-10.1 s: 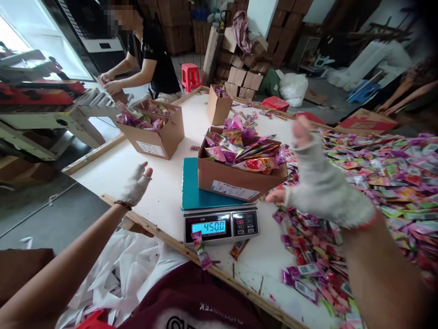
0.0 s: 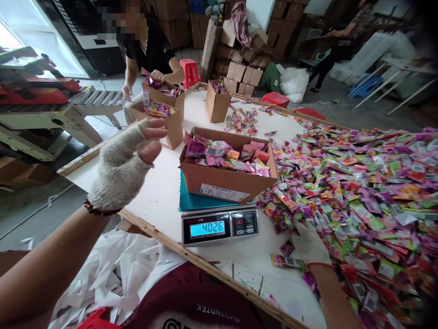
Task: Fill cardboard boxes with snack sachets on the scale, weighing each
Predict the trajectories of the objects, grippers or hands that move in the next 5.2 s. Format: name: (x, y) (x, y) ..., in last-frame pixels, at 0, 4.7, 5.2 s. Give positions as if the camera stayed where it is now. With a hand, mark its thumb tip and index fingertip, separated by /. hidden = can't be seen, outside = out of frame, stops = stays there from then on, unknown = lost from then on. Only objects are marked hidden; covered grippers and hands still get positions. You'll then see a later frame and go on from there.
open cardboard box of sachets: hidden outside (260, 169)
right hand: (295, 235)/(290, 226) outside (267, 180)/(277, 183)

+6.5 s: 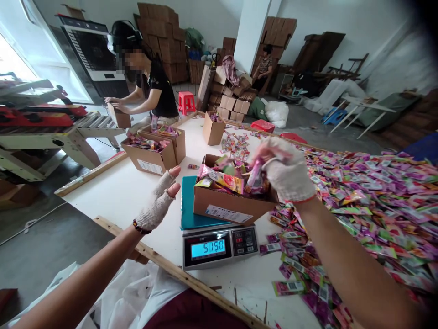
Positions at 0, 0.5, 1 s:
green snack sachet: hidden (233, 271) (223, 292)

